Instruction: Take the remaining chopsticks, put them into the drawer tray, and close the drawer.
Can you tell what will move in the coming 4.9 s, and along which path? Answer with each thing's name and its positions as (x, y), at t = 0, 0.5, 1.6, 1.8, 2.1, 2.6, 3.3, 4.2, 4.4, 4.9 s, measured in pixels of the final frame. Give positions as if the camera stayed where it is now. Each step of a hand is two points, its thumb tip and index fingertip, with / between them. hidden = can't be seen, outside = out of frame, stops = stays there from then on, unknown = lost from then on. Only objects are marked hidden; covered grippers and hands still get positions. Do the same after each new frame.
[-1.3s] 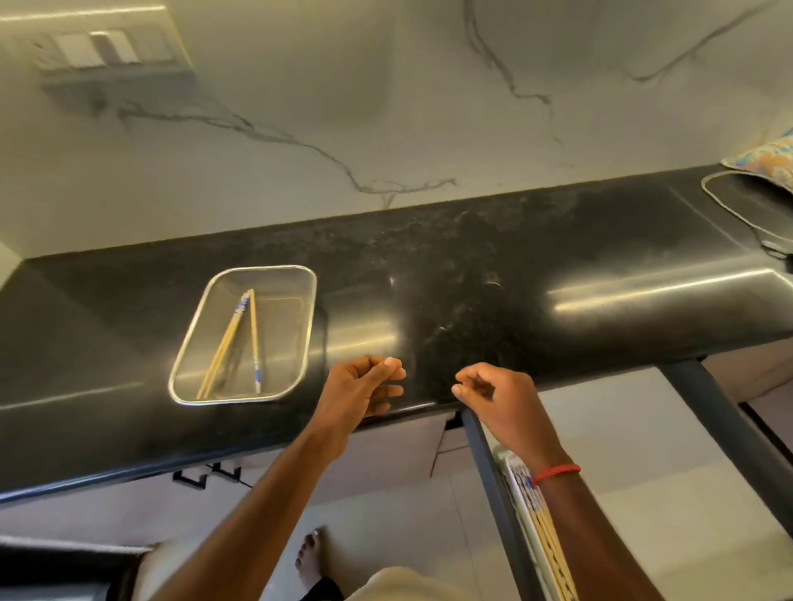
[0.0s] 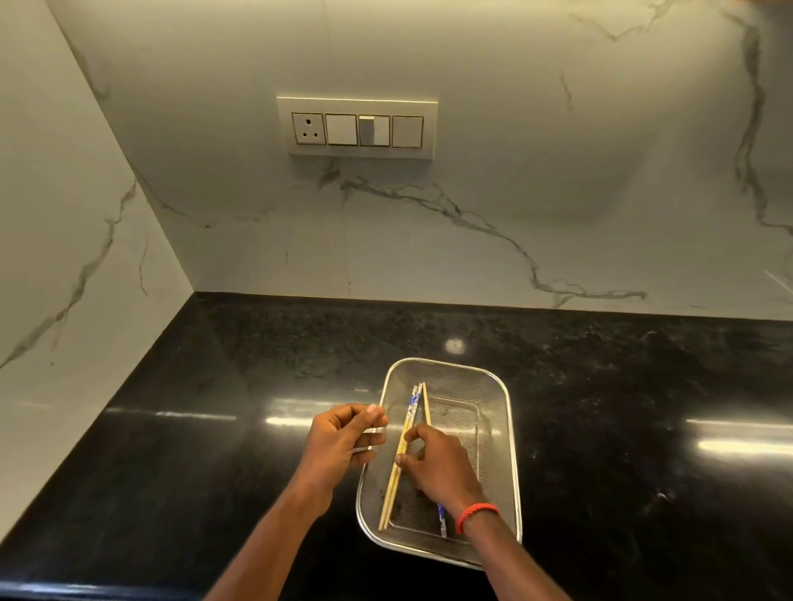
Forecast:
pair of wooden chopsticks with blue-patterned tops: (399, 459) (401, 445) (370, 471) (370, 470) (384, 481) (420, 491) (543, 553) outside outside outside
single wooden chopstick with blue-patterned top: (434, 460) (434, 460) (439, 431) (435, 450) (417, 489) (429, 500) (538, 554) outside outside outside
left hand: (377, 409)/(384, 413) (379, 418)/(385, 419) (382, 436)/(388, 433) (383, 433)/(389, 431) (396, 443)/(403, 442) (432, 459)/(440, 457) (538, 515)/(548, 518) outside outside outside
right hand: (394, 458)/(402, 441) (399, 454)/(415, 422) (436, 439)/(438, 445) (434, 426)/(431, 418) (402, 449)/(405, 436) (433, 477)/(431, 459) (544, 532)/(547, 520) outside outside outside

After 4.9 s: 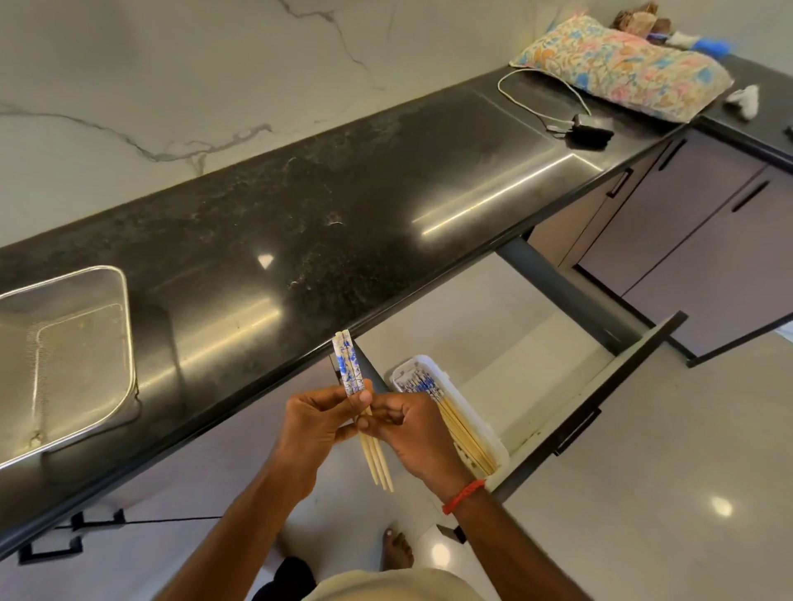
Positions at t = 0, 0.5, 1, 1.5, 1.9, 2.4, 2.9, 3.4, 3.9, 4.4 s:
pair of wooden chopsticks with blue-patterned tops: (362, 411) (380, 392) (445, 370) (442, 408) hidden hidden hidden hidden hidden hidden
single wooden chopstick with blue-patterned top: (368, 411) (386, 391) (449, 368) (445, 407) hidden hidden hidden hidden hidden hidden
kitchen drawer with black handle: (508, 362) (508, 362) (508, 362) (508, 362) (508, 362) (508, 362) (508, 362) (508, 362) (491, 359) (460, 325)
left hand: (366, 397)/(373, 389) (371, 388)/(371, 375) (363, 378)/(372, 382) (345, 405)/(357, 409) (354, 407)/(368, 412) (345, 414)/(356, 419) (351, 408)/(362, 413) (376, 404)/(385, 406) (371, 404)/(382, 405) (362, 395)/(373, 396)
right hand: (358, 419)/(355, 395) (380, 396)/(378, 385) (439, 378)/(440, 377) (448, 414)/(455, 410) (459, 411)/(459, 410) (458, 436)/(451, 434) (452, 435)/(455, 436) (488, 441)/(507, 417) (510, 455)/(542, 420) (458, 389)/(471, 369)

